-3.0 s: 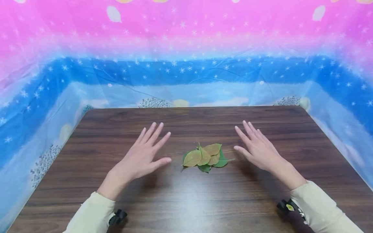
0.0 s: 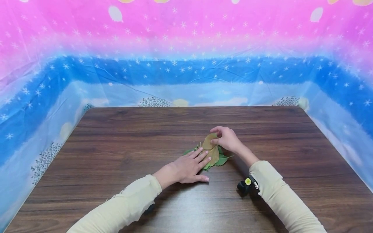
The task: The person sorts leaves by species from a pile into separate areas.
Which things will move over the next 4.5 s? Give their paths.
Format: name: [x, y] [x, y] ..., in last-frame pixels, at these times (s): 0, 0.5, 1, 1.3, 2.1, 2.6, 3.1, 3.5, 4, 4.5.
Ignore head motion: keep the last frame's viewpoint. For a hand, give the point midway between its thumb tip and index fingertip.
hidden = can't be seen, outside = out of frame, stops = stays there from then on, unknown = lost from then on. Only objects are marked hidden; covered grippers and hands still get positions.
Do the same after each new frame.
yellow-brown leaf: [210, 141] [211, 135] [219, 128] [224, 128] [250, 129] [261, 132] stops
right hand: [206, 135] [208, 131] [215, 124] [221, 124] [245, 124] [255, 127] stops

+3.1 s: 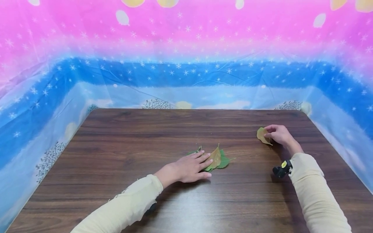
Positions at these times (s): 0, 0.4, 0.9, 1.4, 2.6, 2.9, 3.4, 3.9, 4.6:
yellow-brown leaf: hidden hidden hidden [199, 160] [191, 160] [189, 155] [191, 149] [194, 144] [206, 135]
left hand: [207, 165] [206, 162] [201, 155] [198, 156] [192, 152] [189, 147] [190, 144] [190, 140] [201, 131]

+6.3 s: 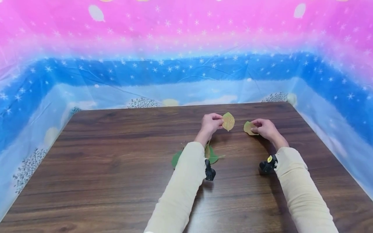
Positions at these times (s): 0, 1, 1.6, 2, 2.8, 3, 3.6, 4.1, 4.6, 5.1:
yellow-brown leaf: [228, 121] [235, 129] stops
left hand: [219, 120] [224, 128] [226, 128] [225, 128] [230, 112] [219, 118] [196, 152] [194, 156] unknown
right hand: [245, 126] [244, 126] [244, 127] [244, 127] [244, 125] [244, 125] [238, 121] [207, 136] [203, 143] [200, 146]

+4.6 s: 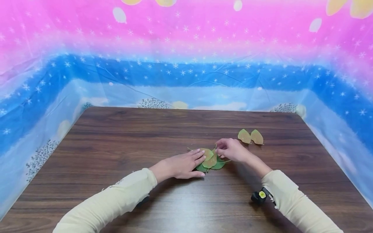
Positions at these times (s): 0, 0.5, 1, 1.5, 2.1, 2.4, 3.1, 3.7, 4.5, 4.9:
yellow-brown leaf: [212, 160] [211, 161] [211, 159] [215, 152] [217, 143] [221, 139] [232, 136] stops
right hand: [211, 147] [208, 150] [208, 148] [212, 143] [215, 134] [218, 130] [228, 128] stops

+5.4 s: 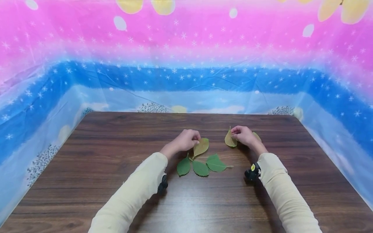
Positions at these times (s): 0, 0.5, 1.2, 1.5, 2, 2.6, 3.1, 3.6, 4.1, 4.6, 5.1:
yellow-brown leaf: [201, 147] [207, 137] [220, 134] stops
left hand: [196, 141] [200, 134] [210, 132] [211, 132] [209, 133] [209, 131] [207, 127] [198, 135] [185, 148] [183, 159] [183, 158]
right hand: [226, 134] [226, 134] [226, 134] [226, 135] [227, 134] [226, 133] [228, 128] [220, 135] [203, 165] [201, 174] [201, 175]

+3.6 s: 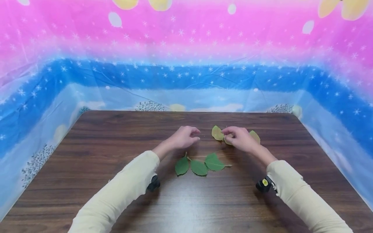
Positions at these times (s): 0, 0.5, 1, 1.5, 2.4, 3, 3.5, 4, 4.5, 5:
green leaf: [182, 166] [182, 166] [182, 166] [182, 165] [180, 162] [176, 156] [163, 146] [145, 142] [136, 143] [136, 144]
left hand: [196, 135] [183, 147] [181, 158] [181, 157] [178, 157] [174, 151] [161, 141] [144, 137] [135, 139] [134, 140]
right hand: [218, 134] [201, 165] [199, 173] stops

